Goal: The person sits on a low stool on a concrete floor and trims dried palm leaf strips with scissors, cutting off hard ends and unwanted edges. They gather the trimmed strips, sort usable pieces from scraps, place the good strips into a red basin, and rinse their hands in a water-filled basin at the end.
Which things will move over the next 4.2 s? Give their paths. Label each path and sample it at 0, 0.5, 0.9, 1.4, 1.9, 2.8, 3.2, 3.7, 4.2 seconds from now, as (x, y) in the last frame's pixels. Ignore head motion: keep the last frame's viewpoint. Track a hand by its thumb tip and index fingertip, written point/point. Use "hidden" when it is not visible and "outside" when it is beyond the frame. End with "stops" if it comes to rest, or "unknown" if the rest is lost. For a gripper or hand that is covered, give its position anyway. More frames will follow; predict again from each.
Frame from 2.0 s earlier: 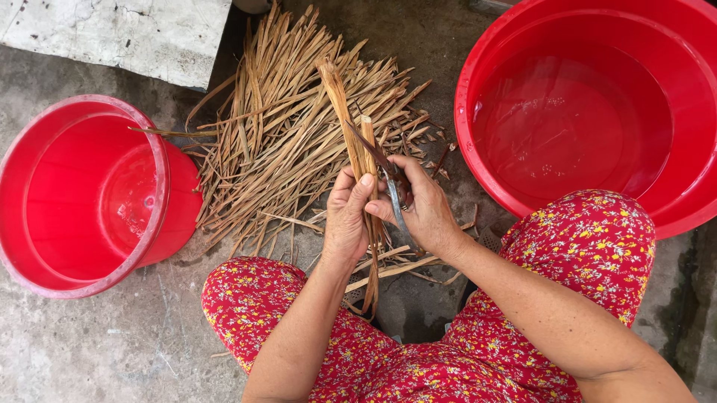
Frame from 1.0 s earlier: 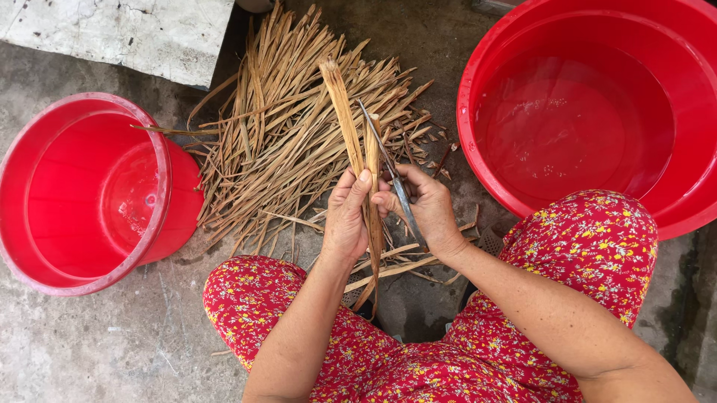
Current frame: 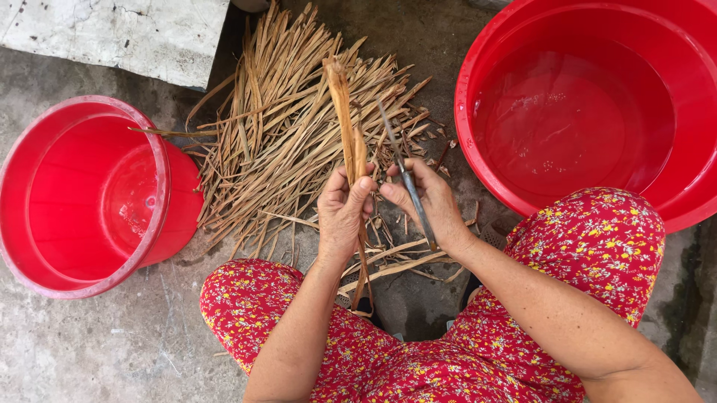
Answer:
metal scissors: (406, 174) (398, 179) (397, 185) (436, 140) (446, 126) (387, 175) (387, 176) (393, 179) (388, 160)
bunch of dried palm strips: (355, 170) (346, 168) (339, 173) (379, 188) (379, 201) (360, 200) (362, 200) (360, 197) (372, 163)
left hand: (364, 178)/(368, 170) (345, 172)/(358, 167) (351, 174)/(354, 177) (387, 199)/(390, 192) (379, 180)/(396, 187) (365, 175)/(365, 167) (368, 175)/(366, 166) (362, 173)/(367, 164) (369, 175)/(362, 150)
right hand: (384, 187)/(391, 175) (379, 199)/(387, 181) (376, 203)/(386, 187) (409, 160)/(419, 135) (412, 150)/(421, 125) (368, 207)/(391, 160) (367, 203)/(388, 170) (375, 198)/(386, 178) (371, 195)/(380, 160)

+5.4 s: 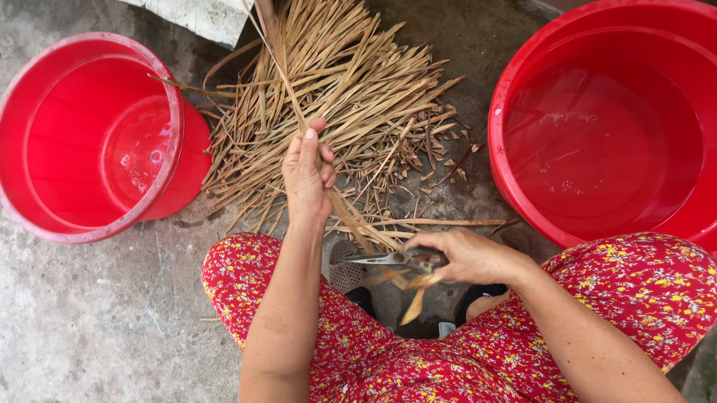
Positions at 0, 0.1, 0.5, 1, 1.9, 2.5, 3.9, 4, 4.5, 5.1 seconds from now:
metal scissors: (398, 259) (418, 226) (439, 178) (432, 184) (449, 169) (480, 157) (513, 146) (519, 148) (520, 166) (511, 158)
bunch of dried palm strips: (314, 151) (307, 144) (337, 152) (359, 159) (374, 163) (352, 166) (245, 92) (269, 106) hidden hidden
second bunch of dried palm strips: (409, 228) (409, 228) (409, 228) (409, 228) (409, 228) (409, 228) (409, 228) (409, 228) (416, 215) (424, 180)
left hand: (309, 131)/(322, 125) (308, 133)/(319, 125) (356, 154)/(362, 147) (373, 165)/(378, 158) (381, 170)/(381, 161) (367, 166)/(374, 160) (173, 68)/(169, 47) (233, 94)/(245, 99) (418, 236)/(420, 222) (406, 196)/(404, 198)
right hand: (423, 288)/(407, 252) (438, 249)/(420, 223) (432, 219)/(444, 169) (426, 215)/(433, 183) (431, 201)/(447, 159) (462, 166)/(458, 161) (503, 148)/(488, 152) (511, 152)/(494, 154) (510, 164)/(498, 163) (490, 164)/(489, 157)

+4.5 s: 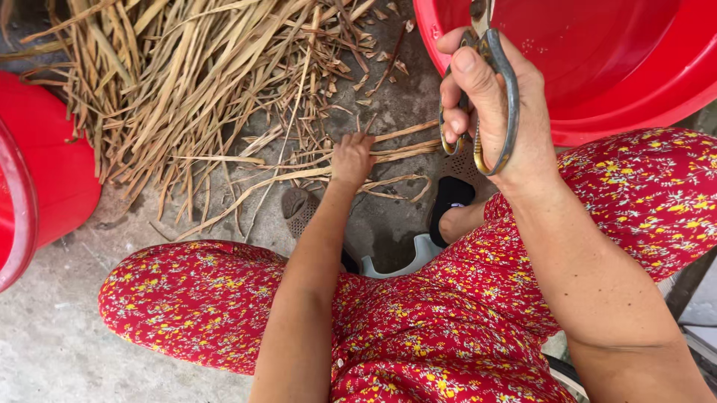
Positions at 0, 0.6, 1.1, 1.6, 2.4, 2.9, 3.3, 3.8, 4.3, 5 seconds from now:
metal scissors: (479, 50) (464, 34) (430, 7) (385, 25) (372, 63) (358, 91) (357, 92) (351, 94) (349, 100) (360, 87)
second bunch of dried palm strips: (353, 159) (344, 108) (420, 198) (375, 260) (307, 216) (308, 214) (295, 231) (290, 217) (307, 204) (315, 208)
left hand: (375, 151)/(373, 135) (348, 110)/(345, 111) (357, 135)/(371, 124) (362, 123)/(366, 86) (316, 114)/(311, 101) (315, 112)/(313, 98) (306, 114)/(318, 95) (293, 110)/(316, 96) (309, 111)/(331, 104) (314, 115)/(334, 112)
right hand: (463, 55)/(446, 49) (436, 54)/(432, 40) (374, 64)/(395, 8) (357, 93)/(359, 35) (355, 112)/(356, 48) (339, 133)/(344, 68) (339, 133)/(340, 74) (330, 145)/(339, 73) (326, 145)/(340, 83) (343, 118)/(340, 104)

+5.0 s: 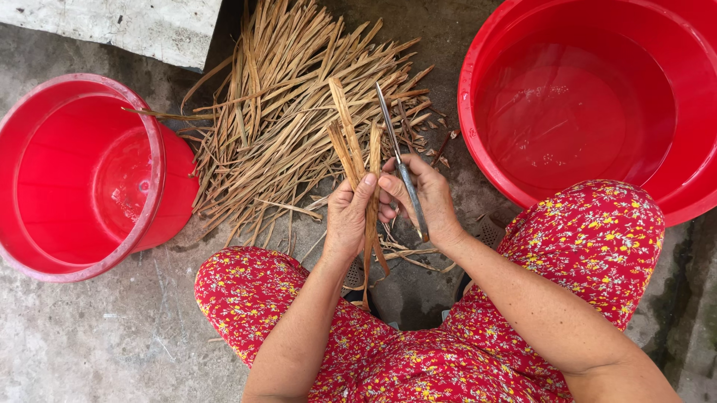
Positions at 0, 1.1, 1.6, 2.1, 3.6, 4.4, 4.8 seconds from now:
metal scissors: (400, 162) (441, 128) (428, 134) (427, 134) (411, 167) (503, 162) (501, 161)
second bunch of dried palm strips: (364, 181) (387, 192) (385, 184) (363, 202) (331, 193) (374, 287) (375, 277)
left hand: (366, 178)/(380, 180) (381, 186)/(397, 181) (392, 189)/(379, 156) (376, 180)/(371, 169) (328, 166)/(339, 167) (416, 256)/(410, 241) (414, 248)/(407, 246)
right hand: (385, 179)/(385, 173) (407, 155)/(420, 125) (398, 164)/(420, 128) (399, 168)/(411, 131) (390, 180)/(397, 171) (483, 165)/(479, 157) (478, 165)/(477, 158)

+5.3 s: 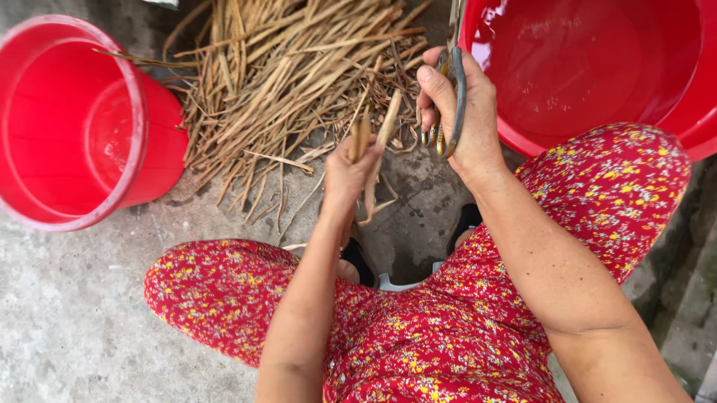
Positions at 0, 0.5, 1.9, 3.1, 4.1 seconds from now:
metal scissors: (451, 62) (418, 52) (380, 119) (377, 127) (371, 117)
second bunch of dried palm strips: (358, 151) (323, 147) (316, 125) (325, 127) (310, 141)
curled dried palm strip: (381, 140) (364, 145) (342, 134) (341, 140) hidden
left hand: (378, 148)/(375, 140) (357, 146)/(358, 133) (342, 108)/(338, 88) (338, 108)/(341, 102) (322, 138)/(321, 80)
right hand: (424, 70)/(426, 60) (378, 104)/(388, 58) (356, 153)/(372, 98) (356, 154)/(366, 125) (366, 164)/(379, 102)

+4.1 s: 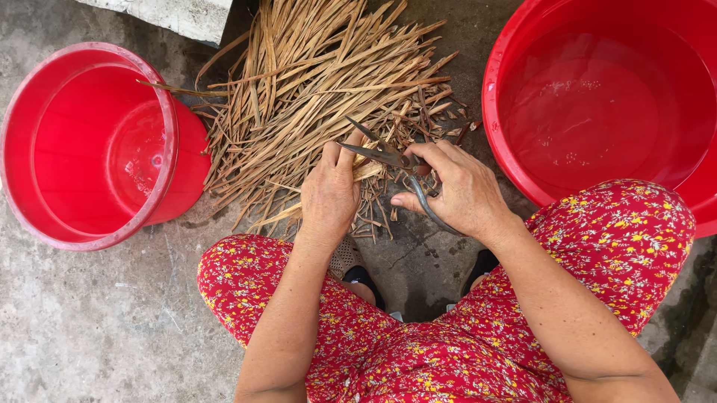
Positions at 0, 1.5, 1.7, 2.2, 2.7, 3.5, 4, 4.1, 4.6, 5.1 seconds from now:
metal scissors: (403, 165) (387, 183) (400, 173) (360, 214) (374, 197) (395, 177) (403, 163) (413, 150) (457, 157) (391, 162)
second bunch of dried palm strips: (342, 179) (207, 177) (196, 185) (198, 192) (221, 196) (349, 181) (371, 200) (360, 193) (298, 162) (321, 168)
left hand: (351, 176)/(357, 128) (113, 160)/(117, 133) (70, 182)/(70, 154) (72, 192)/(73, 167) (94, 171)/(17, 208) (392, 204)/(373, 175) (397, 201)/(387, 202) (381, 192)/(377, 199) (290, 148)/(315, 155) (317, 156)/(338, 174)
right hand: (396, 205)/(410, 152) (377, 205)/(377, 187) (387, 197)/(389, 176) (366, 233)/(363, 204) (396, 212)/(390, 190) (396, 202)/(403, 176) (410, 192)/(414, 156) (410, 184)/(425, 145) (423, 162)/(445, 118) (382, 200)/(399, 151)

